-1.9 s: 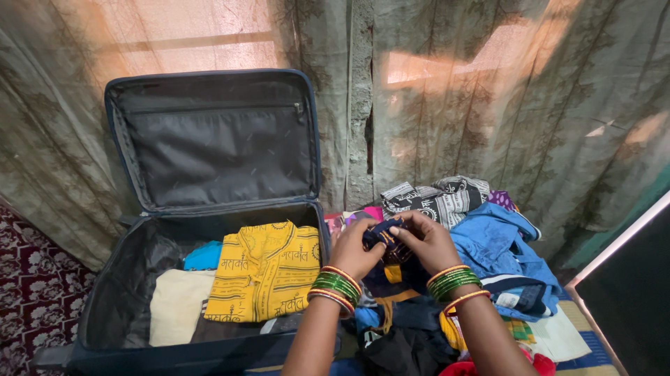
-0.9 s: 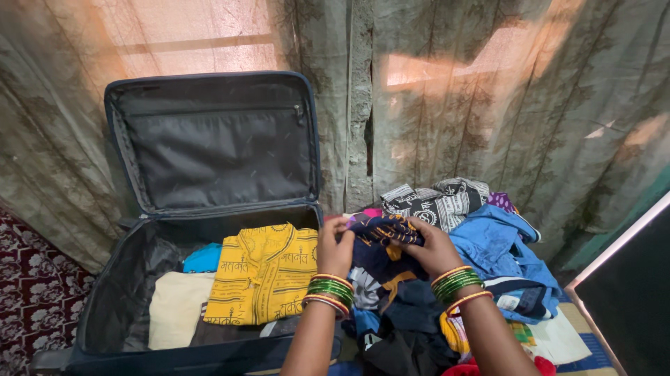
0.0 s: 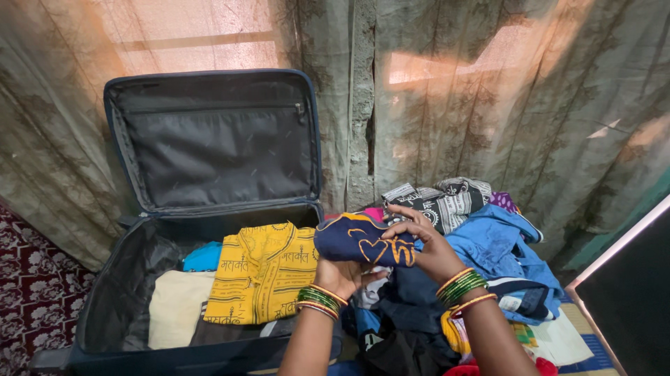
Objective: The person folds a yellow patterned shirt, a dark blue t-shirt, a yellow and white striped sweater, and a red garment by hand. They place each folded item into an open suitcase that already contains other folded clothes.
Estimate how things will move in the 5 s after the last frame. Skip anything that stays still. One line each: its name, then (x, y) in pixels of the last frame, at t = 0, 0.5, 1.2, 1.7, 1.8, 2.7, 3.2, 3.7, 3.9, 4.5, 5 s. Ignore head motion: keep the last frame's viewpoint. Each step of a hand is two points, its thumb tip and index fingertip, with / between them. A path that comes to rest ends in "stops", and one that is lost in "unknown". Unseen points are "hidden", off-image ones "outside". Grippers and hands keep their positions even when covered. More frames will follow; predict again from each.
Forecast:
dark blue t-shirt with orange trim: (364, 242) (374, 256) (394, 264) (370, 253) (368, 253) (280, 264) (268, 269) (264, 298) (261, 300) (218, 274) (214, 273)
left hand: (330, 229)/(370, 232) (334, 229)/(359, 226) (371, 267)/(383, 245) (355, 248)/(361, 236) (352, 249)/(356, 235) (268, 257)/(272, 238) (252, 262)/(258, 251) (249, 289)/(255, 277) (245, 297)/(251, 283) (204, 284)/(209, 272) (202, 282)/(201, 268)
right hand: (393, 258)/(386, 237) (418, 249)/(400, 239) (445, 205)/(398, 214) (389, 251)/(383, 236) (385, 249)/(380, 234) (301, 260)/(302, 244) (290, 263)/(292, 246) (285, 288)/(288, 265) (281, 288)/(283, 267) (237, 260)/(241, 255) (237, 275)/(238, 270)

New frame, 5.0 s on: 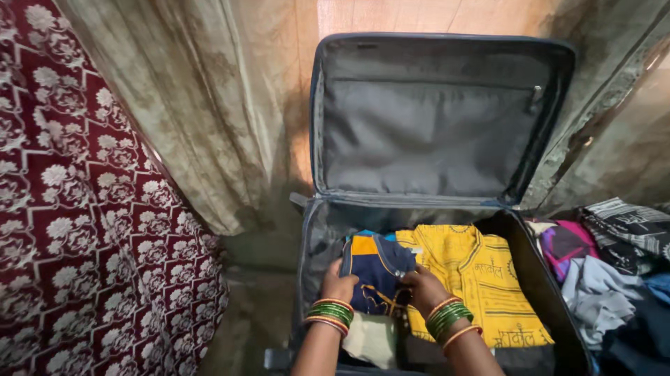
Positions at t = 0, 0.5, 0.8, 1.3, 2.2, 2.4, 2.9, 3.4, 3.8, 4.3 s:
dark blue t-shirt with orange trim: (378, 272) (361, 245) (351, 250) (346, 252) (330, 249) stops
left hand: (356, 277)/(350, 260) (341, 256)/(335, 238) (331, 265)/(329, 246) (335, 260)/(312, 250) (364, 300)/(374, 273) (415, 342)/(419, 303) (533, 361)/(525, 315) (554, 296)/(554, 270) (607, 300)/(603, 278) (657, 317)/(651, 314)
right hand: (404, 278)/(401, 272) (375, 259)/(386, 243) (360, 268)/(372, 253) (367, 264)/(376, 253) (627, 342)/(566, 307) outside/(653, 352) outside outside outside outside

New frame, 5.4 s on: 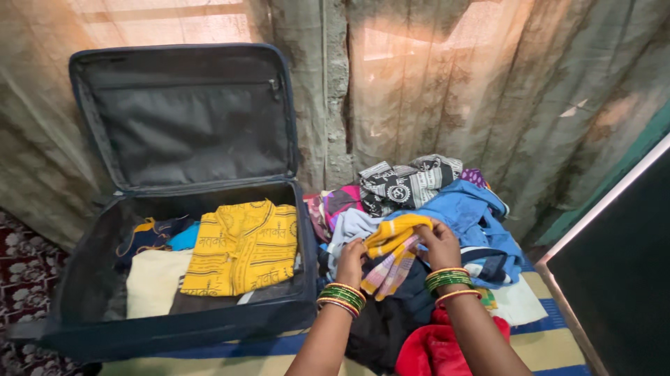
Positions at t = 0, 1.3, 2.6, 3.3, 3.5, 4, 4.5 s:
yellow and lilac striped knit garment: (395, 249) (387, 246) (389, 259) (404, 253) (394, 254) (367, 252) (371, 252)
left hand: (363, 245)/(371, 245) (369, 230)/(374, 225) (339, 226)/(341, 223) (384, 230)/(381, 220) (391, 231)/(385, 217) (362, 223)/(370, 216) (348, 213)/(366, 207)
right hand: (420, 225)/(418, 220) (419, 222)/(405, 217) (451, 227)/(436, 219) (425, 219)/(411, 216) (419, 221)/(397, 216) (420, 220)/(395, 217) (406, 232)/(408, 214)

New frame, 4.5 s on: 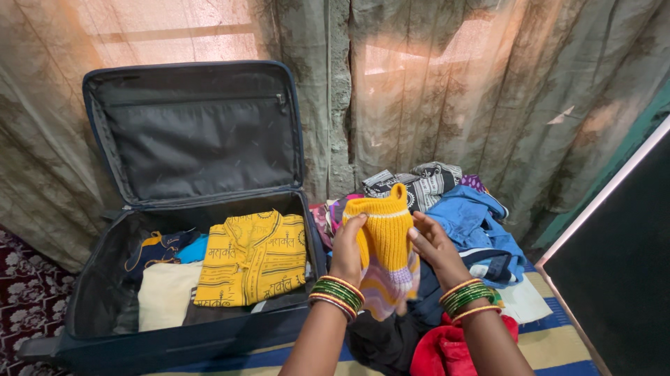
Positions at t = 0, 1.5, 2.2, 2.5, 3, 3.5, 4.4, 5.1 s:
yellow and lilac striped knit garment: (385, 249) (394, 258) (402, 255) (405, 256) (404, 260) (402, 263) (396, 251) (389, 258)
left hand: (360, 214)/(377, 208) (356, 221)/(363, 214) (365, 228)/(358, 221) (387, 232)/(388, 222) (404, 243)/(395, 220) (394, 236)/(395, 223) (378, 222)/(380, 211) (370, 236)/(353, 221)
right hand: (414, 231)/(415, 215) (419, 235)/(408, 227) (422, 229)/(414, 219) (418, 230)/(410, 220) (411, 239)/(408, 227) (408, 237)/(414, 218) (407, 235)/(401, 229) (405, 240)/(411, 228)

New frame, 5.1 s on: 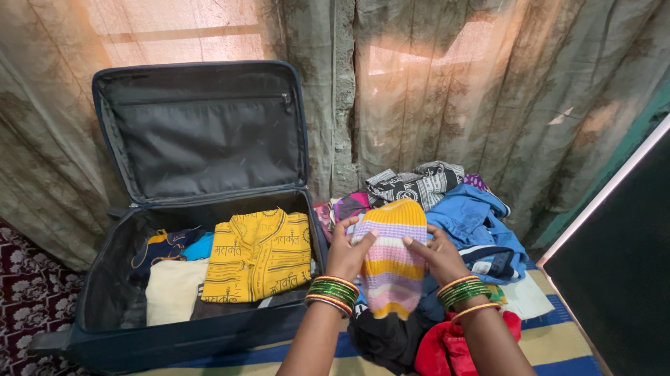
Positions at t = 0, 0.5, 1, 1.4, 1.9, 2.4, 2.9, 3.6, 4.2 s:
yellow and lilac striped knit garment: (393, 256) (382, 261) (389, 261) (392, 247) (387, 244) (369, 245) (352, 257) (324, 280) (345, 264)
left hand: (373, 235)/(357, 220) (371, 234)/(355, 218) (388, 240)/(375, 214) (375, 247)/(364, 241) (365, 232)/(360, 223) (364, 232)/(346, 225) (335, 241)/(344, 230) (323, 265)/(319, 255) (328, 240)/(317, 236)
right hand: (408, 239)/(414, 227) (398, 248)/(418, 219) (389, 252)/(397, 232) (410, 229)/(405, 224) (419, 222)/(399, 223) (390, 240)/(397, 219) (355, 255)/(357, 234) (358, 248)/(351, 242) (379, 227)/(353, 232)

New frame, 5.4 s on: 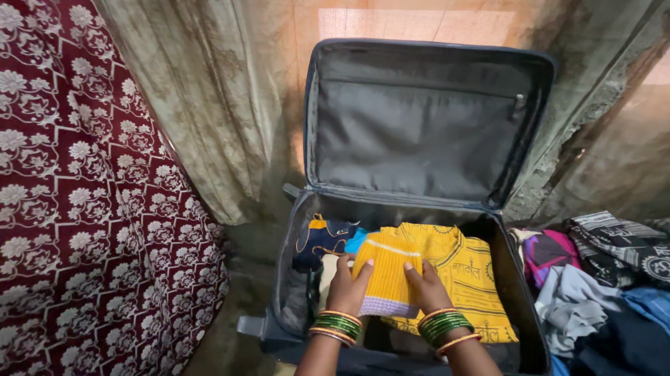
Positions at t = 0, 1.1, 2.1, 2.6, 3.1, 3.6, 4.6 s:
yellow and lilac striped knit garment: (387, 276) (329, 286) (308, 293) stops
left hand: (369, 263)/(353, 256) (332, 280)/(321, 274) (389, 274)/(391, 260) (553, 311)/(538, 290) (624, 329)/(615, 320) (665, 366)/(654, 364) outside
right hand: (407, 265)/(405, 262) (337, 294)/(347, 281) (549, 306)/(524, 290) outside outside outside outside

